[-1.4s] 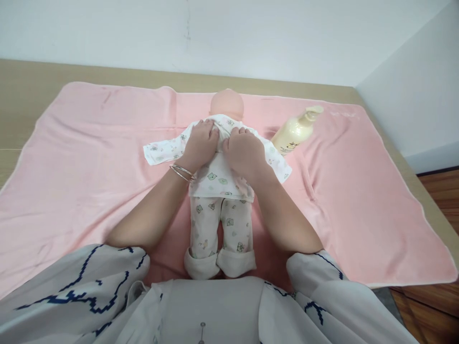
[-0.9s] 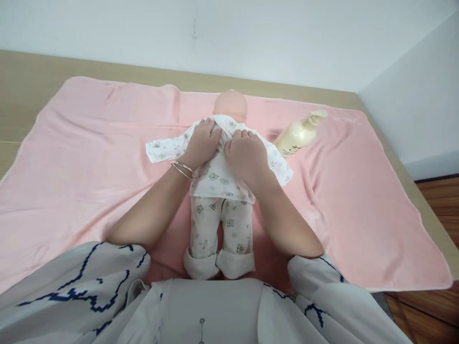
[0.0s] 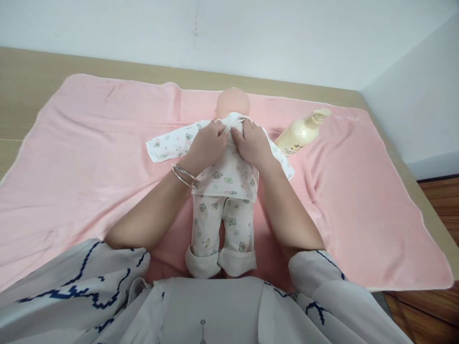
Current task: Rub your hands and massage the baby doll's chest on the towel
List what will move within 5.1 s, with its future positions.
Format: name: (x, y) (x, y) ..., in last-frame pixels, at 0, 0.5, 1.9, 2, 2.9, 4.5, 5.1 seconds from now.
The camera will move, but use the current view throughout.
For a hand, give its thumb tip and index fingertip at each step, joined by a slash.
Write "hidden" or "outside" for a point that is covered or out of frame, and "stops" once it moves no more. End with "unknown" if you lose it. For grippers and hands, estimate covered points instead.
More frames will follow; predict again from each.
left hand: (221, 131)/(225, 141) (228, 137)/(233, 135) (221, 128)/(225, 124) (221, 128)/(226, 130) (208, 110)/(208, 123) (280, 84)/(293, 110) (285, 81)/(308, 115)
right hand: (233, 127)/(237, 126) (237, 128)/(238, 124) (231, 134)/(230, 124) (238, 126)/(230, 113) (232, 132)/(229, 112) (310, 93)/(311, 69) (314, 89)/(294, 100)

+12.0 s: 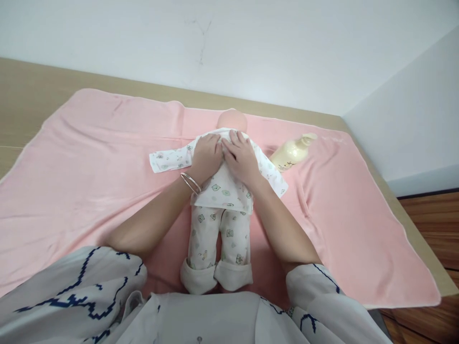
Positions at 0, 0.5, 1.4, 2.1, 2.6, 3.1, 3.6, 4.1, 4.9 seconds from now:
left hand: (218, 143)/(223, 139) (222, 145)/(222, 138) (227, 152)/(227, 145) (227, 151)/(224, 146) (223, 147)/(221, 138) (224, 147)/(219, 136) (224, 146)/(221, 136) (224, 146)/(221, 137) (224, 151)/(225, 149)
right hand: (227, 151)/(221, 138) (232, 155)/(236, 143) (235, 148)/(237, 147) (236, 148)/(237, 144) (234, 156)/(235, 161) (240, 141)/(236, 147) (240, 141)/(236, 147) (240, 141)/(236, 146) (234, 147)/(231, 146)

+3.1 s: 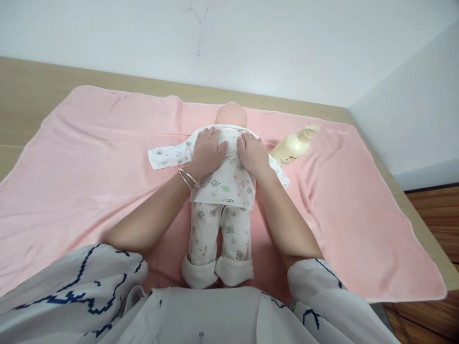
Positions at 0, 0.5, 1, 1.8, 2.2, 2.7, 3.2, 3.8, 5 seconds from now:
left hand: (224, 142)/(218, 131) (223, 141)/(220, 131) (224, 142)/(220, 132) (223, 147)/(224, 145) (221, 141)/(224, 141) (225, 146)/(227, 144) (223, 142)/(222, 133) (223, 145)/(227, 149) (221, 145)/(222, 150)
right hand: (240, 136)/(235, 142) (240, 136)/(236, 142) (240, 136)/(235, 141) (233, 142)/(230, 141) (228, 146)/(235, 138) (233, 142)/(235, 140) (233, 140)/(237, 133) stops

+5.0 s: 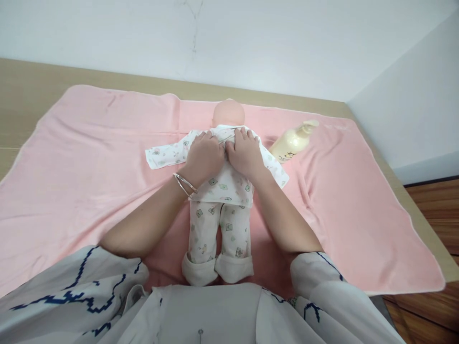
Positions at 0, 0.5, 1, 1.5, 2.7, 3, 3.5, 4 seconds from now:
left hand: (219, 143)/(220, 148) (217, 135)/(221, 135) (186, 103)/(196, 97) (179, 98)/(193, 87) (247, 130)/(252, 132) (280, 107)/(290, 116) (282, 102)/(304, 110) (214, 105)/(236, 109)
right hand: (230, 141)/(235, 131) (228, 136)/(232, 126) (225, 145)/(223, 127) (225, 145)/(220, 120) (276, 111)/(286, 73) (301, 102)/(314, 81) (304, 100)/(288, 107) (297, 105)/(283, 120)

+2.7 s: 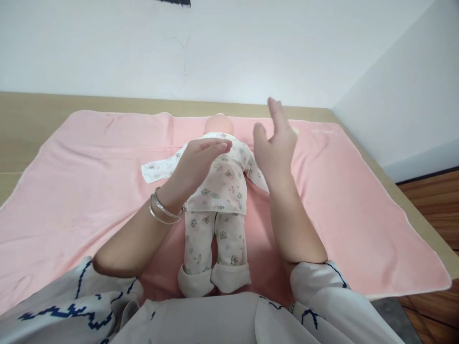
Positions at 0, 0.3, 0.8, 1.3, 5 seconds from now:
left hand: (229, 142)/(234, 143) (259, 119)/(271, 126) (261, 114)/(283, 120) (198, 122)/(220, 123) unknown
right hand: (255, 123)/(261, 91) (278, 114)/(288, 95) (281, 112)/(270, 118) (277, 116)/(267, 129) (142, 231)/(151, 145)

